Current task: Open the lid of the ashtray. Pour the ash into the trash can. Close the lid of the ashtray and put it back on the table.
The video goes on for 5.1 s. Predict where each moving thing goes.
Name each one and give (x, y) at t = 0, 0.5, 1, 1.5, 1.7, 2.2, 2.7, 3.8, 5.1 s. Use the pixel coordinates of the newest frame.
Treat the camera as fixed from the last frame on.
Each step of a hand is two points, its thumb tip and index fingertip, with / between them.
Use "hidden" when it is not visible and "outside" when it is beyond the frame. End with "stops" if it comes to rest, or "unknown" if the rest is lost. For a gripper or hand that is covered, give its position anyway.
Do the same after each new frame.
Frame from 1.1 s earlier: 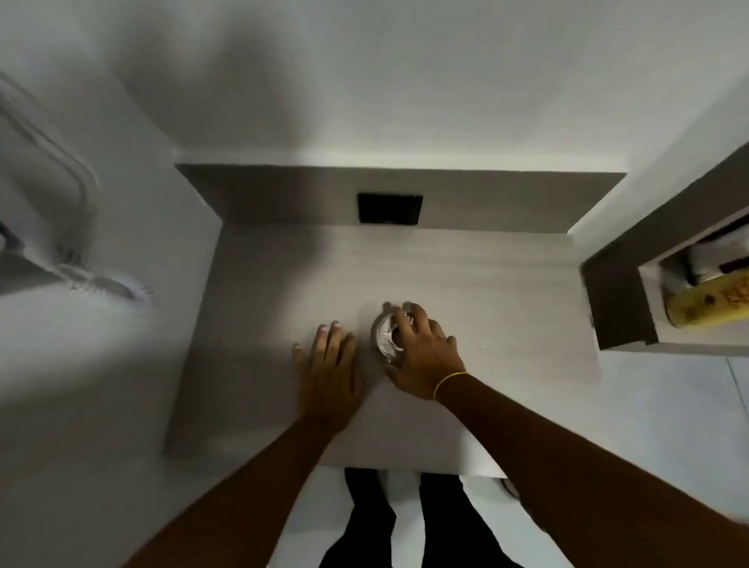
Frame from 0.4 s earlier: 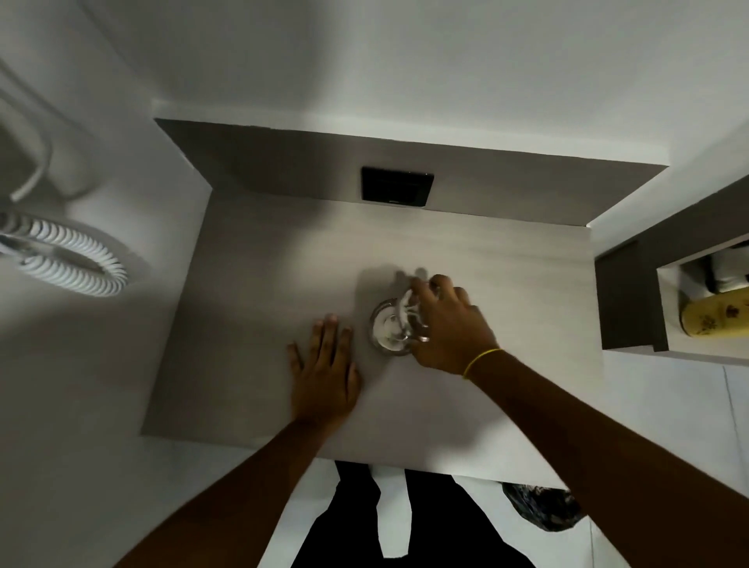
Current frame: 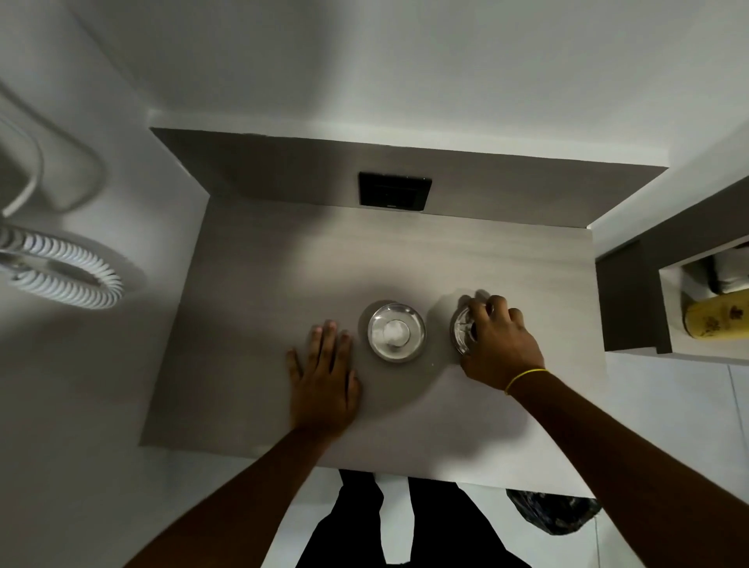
round metal ashtray bowl: (396, 333) (396, 333) (491, 319) outside outside (592, 500) (578, 485) (641, 543) (410, 346)
left hand: (351, 375)/(343, 336) (352, 373)/(343, 334) (425, 323)/(425, 283) outside outside (526, 520)/(562, 514) (519, 517)/(551, 508) outside (394, 387)/(369, 345)
right hand: (462, 362)/(474, 304) (429, 344)/(432, 313) (510, 338)/(510, 304) outside outside (588, 509)/(598, 485) (578, 499)/(580, 467) outside/(653, 556) (447, 341)/(438, 339)

